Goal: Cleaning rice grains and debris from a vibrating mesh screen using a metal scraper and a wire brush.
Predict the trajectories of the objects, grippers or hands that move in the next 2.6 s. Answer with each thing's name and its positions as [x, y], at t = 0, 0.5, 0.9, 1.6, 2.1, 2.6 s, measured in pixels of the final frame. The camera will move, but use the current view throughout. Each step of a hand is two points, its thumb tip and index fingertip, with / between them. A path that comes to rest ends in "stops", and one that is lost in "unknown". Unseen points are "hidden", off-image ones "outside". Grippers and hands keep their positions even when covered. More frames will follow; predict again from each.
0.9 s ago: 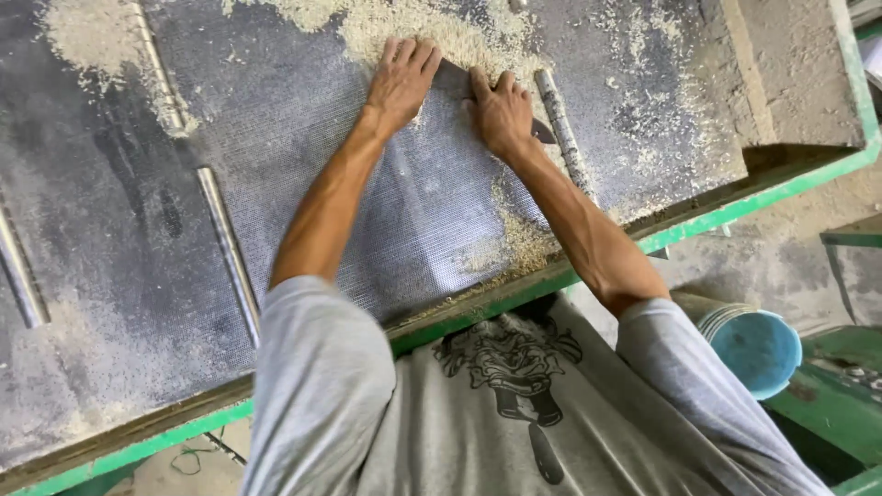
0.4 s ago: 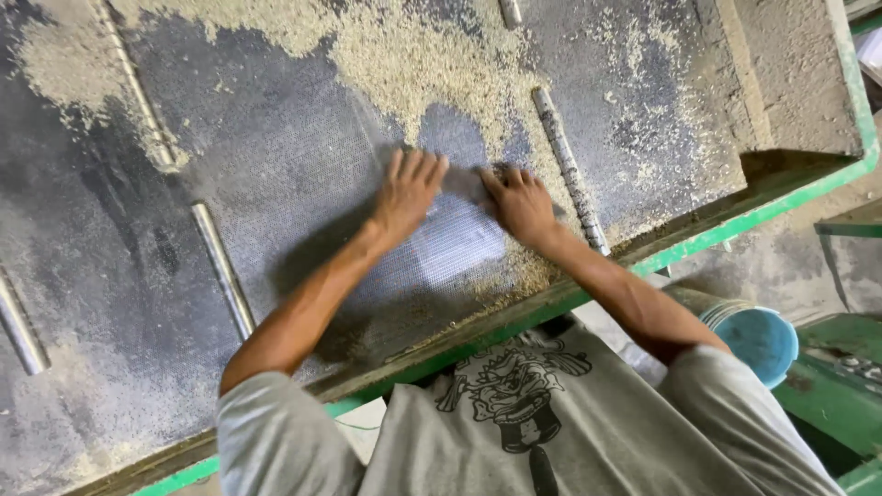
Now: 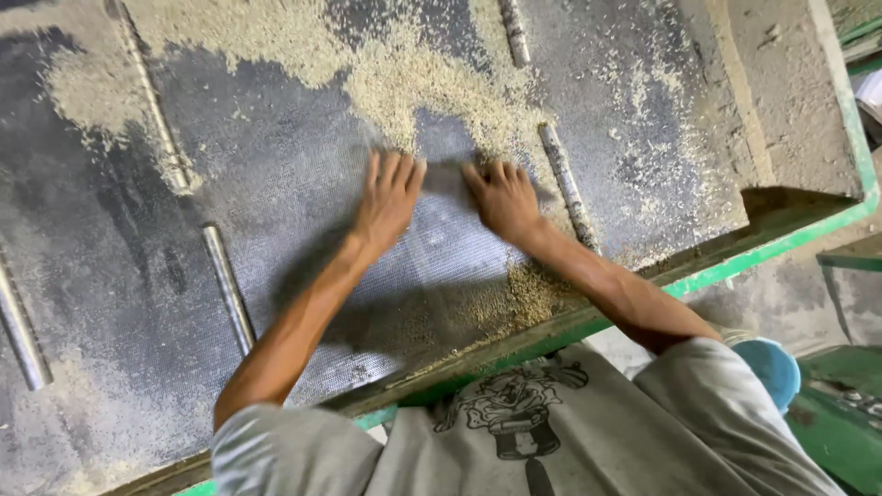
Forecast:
flat metal scraper: [471, 180] [468, 63] [485, 206] [491, 226] [481, 375] [536, 350]
left hand: [399, 188]/[418, 156] [438, 162]/[435, 117] [449, 232]/[431, 187] [490, 277]/[461, 239] [449, 411]/[470, 361] [507, 373]/[522, 329]
right hand: [479, 193]/[460, 163] [472, 92]/[491, 63] [508, 228]/[512, 198] [516, 280]/[511, 259] [570, 350]/[555, 308] [678, 306]/[680, 283]

